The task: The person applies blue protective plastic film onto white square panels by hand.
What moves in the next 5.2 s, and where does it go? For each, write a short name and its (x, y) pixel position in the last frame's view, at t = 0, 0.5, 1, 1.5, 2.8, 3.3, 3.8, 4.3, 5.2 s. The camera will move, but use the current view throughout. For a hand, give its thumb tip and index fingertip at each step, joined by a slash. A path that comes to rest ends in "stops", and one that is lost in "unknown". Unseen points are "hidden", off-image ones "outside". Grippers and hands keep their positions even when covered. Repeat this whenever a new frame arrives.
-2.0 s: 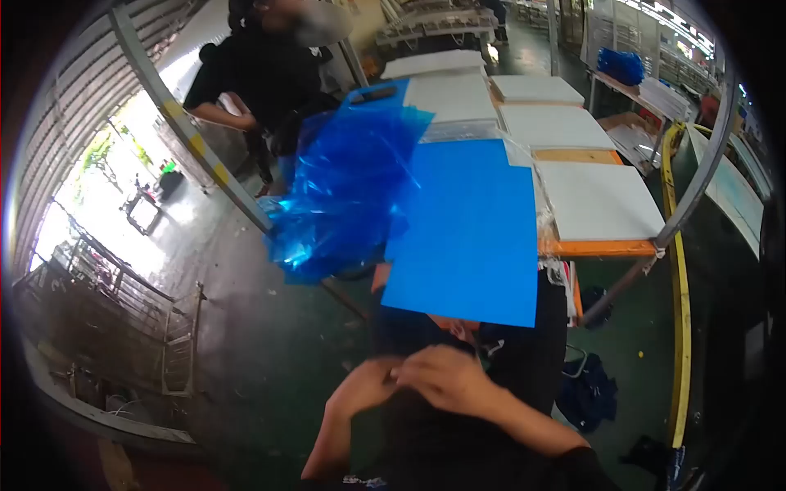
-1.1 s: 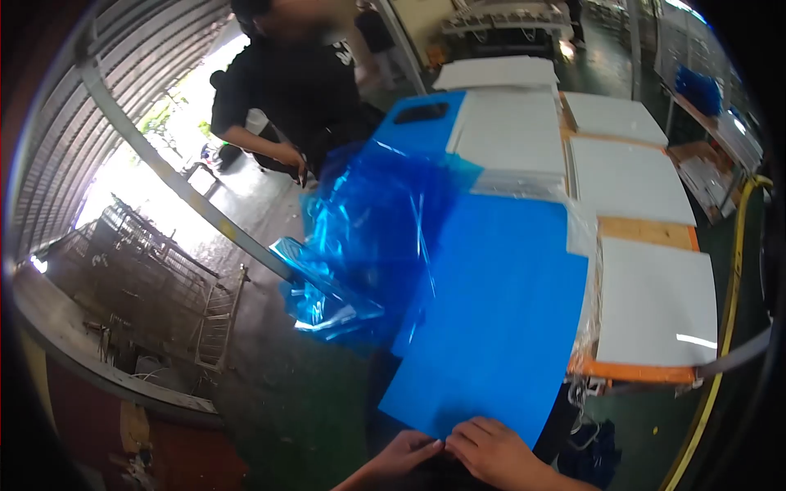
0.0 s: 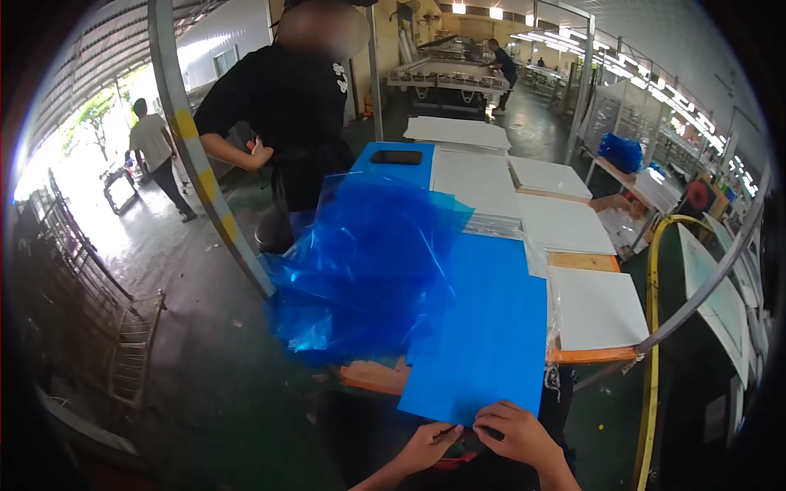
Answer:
white square panel: (479, 344) (475, 353) (486, 347) (486, 344) (485, 346) (495, 343) (490, 390) (456, 359) (228, 426)
blue protective film: (479, 344) (474, 355) (487, 347) (488, 344) (483, 343) (500, 342) (531, 334) (600, 256) (305, 160)
left hand: (462, 428)/(465, 432) (463, 429)/(469, 429) (459, 428)/(466, 431) (460, 427)/(465, 428) (473, 430)/(483, 424) (475, 409)/(483, 398) (431, 448)/(440, 427) (327, 423)/(350, 402) outside
right hand: (480, 431)/(480, 425) (479, 433)/(480, 428) (483, 432)/(483, 424) (483, 428)/(482, 421) (515, 388)/(509, 387) (502, 411)/(491, 399) (584, 295)/(573, 299) (662, 198)/(656, 201) (296, 159)/(295, 146)

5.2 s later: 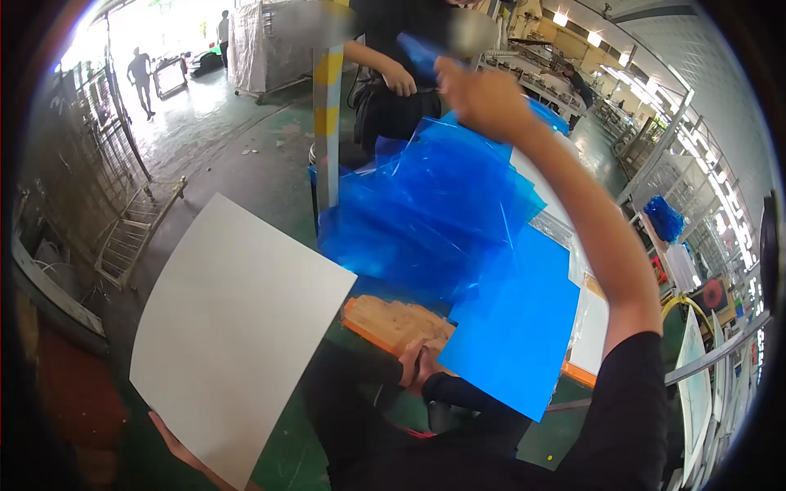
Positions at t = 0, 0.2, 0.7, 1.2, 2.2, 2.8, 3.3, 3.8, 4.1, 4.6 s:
white square panel: (233, 331) (244, 321) (267, 315) (285, 320) (342, 321) (584, 342) (623, 345) (633, 341) (622, 348) (621, 349)
blue protective film: (473, 88) (444, 178) (457, 192) (457, 192) hidden hidden hidden hidden hidden hidden
left hand: (169, 421)/(158, 400) (173, 409)/(162, 386) (172, 389)/(185, 363) (174, 389)/(189, 364) (215, 372)/(242, 354) (535, 381)/(541, 384) (588, 325)/(595, 322) (587, 379)/(583, 356) (577, 367)/(576, 346) (574, 367)/(574, 355)
right hand: (445, 84)/(446, 73) (401, 209)/(394, 198) (429, 207)/(425, 197) (475, 166)/(484, 156) (546, 247)/(533, 245) (603, 407)/(598, 390) (627, 380)/(622, 374) (625, 378)/(622, 374) (616, 379)/(613, 376) (618, 380)/(613, 377)

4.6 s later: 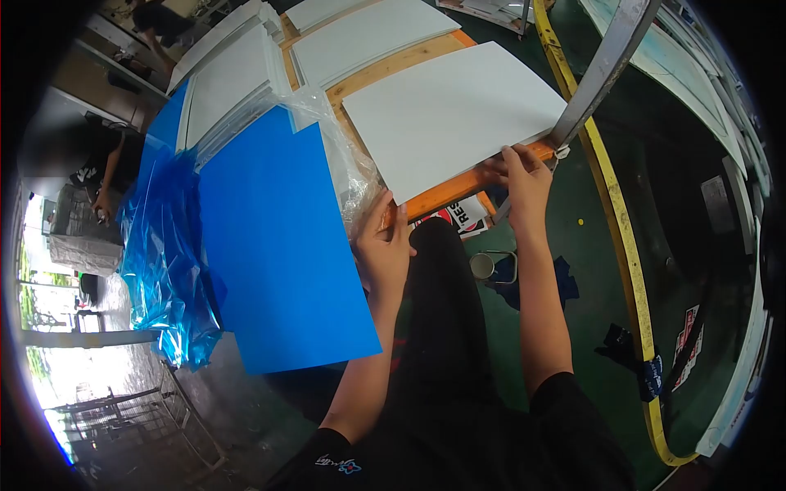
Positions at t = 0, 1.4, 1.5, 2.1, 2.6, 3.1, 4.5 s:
white square panel: (448, 117) (445, 116) (444, 116) (416, 128) stops
left hand: (403, 210)/(390, 194) (403, 202)/(390, 190) (402, 204)/(391, 193) outside unknown
right hand: (508, 148)/(501, 148) (489, 178)/(489, 162) (489, 180)/(489, 163) (473, 245)/(482, 222) (365, 332)/(369, 323) (388, 299)/(389, 297) (386, 293)/(386, 291)

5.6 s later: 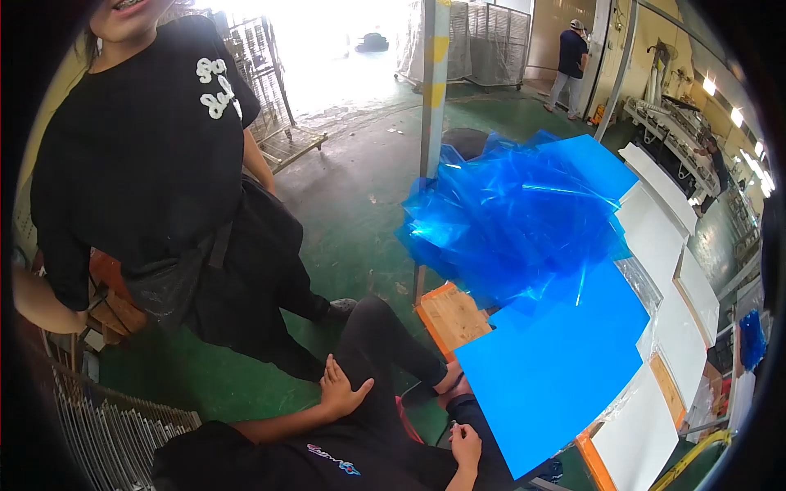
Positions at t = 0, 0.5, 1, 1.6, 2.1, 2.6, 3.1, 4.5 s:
right hand: (458, 426)/(455, 432) (458, 427)/(455, 434) (459, 426)/(455, 434) (459, 426)/(457, 433) (457, 464)/(464, 457) (491, 435)/(504, 425) (497, 436)/(502, 432) (526, 429)/(530, 417)

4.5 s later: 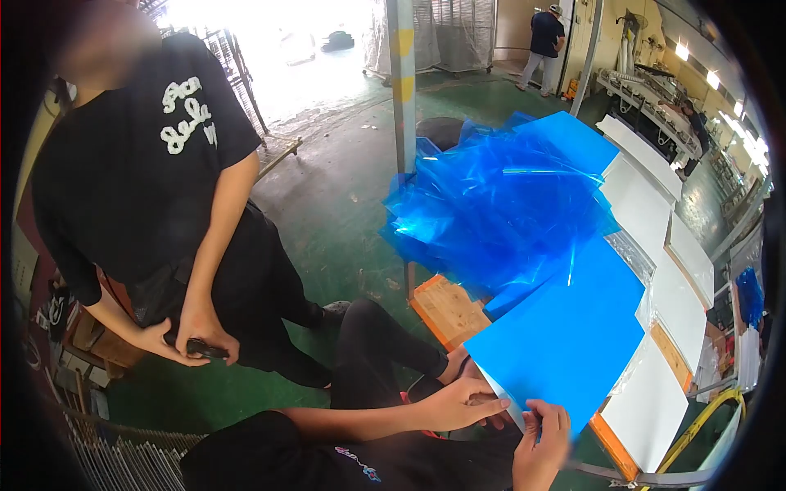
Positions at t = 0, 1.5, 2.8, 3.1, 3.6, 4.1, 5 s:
white square panel: (559, 350) (554, 364) (461, 320) (460, 336) (443, 353) (455, 359) (593, 375)
blue protective film: (561, 347) (567, 345) (725, 217) (620, 72) (525, 169) (508, 173) hidden
left hand: (506, 403)/(512, 406) (495, 399)/(504, 397) (330, 287)/(346, 269) (332, 297)/(351, 281) (327, 305)/(346, 292) (341, 306)/(360, 292) (550, 345)/(569, 332)
right hand: (534, 416)/(537, 403) (562, 399)/(561, 395) unknown

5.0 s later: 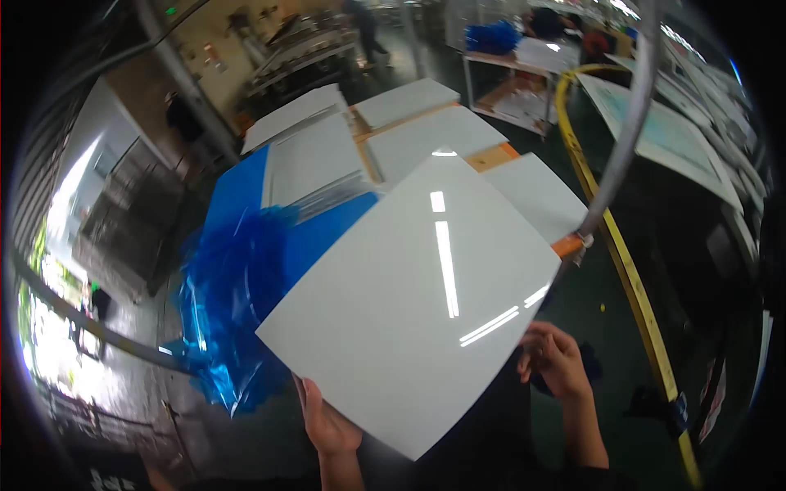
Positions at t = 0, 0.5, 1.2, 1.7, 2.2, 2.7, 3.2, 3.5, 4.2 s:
white square panel: (411, 295) (470, 219) (512, 210) (512, 220) (510, 218) (498, 215) stops
white square panel: (322, 233) (322, 233) (322, 233) (322, 233) (322, 233) (322, 233) (322, 233) (319, 306) (308, 299)
blue protective film: (322, 233) (322, 233) (322, 233) (322, 233) (322, 233) (322, 233) (322, 233) (319, 306) (307, 297)
left hand: (300, 381)/(309, 348) (393, 269)/(406, 242) (504, 297)/(466, 272) (481, 284)/(464, 272) (482, 284)/(468, 272) (489, 291)/(473, 271) (415, 386)/(417, 377) (352, 392)/(356, 384) (337, 370)/(350, 351)
right hand: (549, 335)/(527, 327) (558, 232)/(548, 228) (566, 229)/(562, 228) (558, 234)/(557, 236) (557, 238)/(560, 246) (559, 241)/(561, 249) (395, 360)/(386, 351) (365, 364)/(361, 359) (355, 349)/(342, 336)

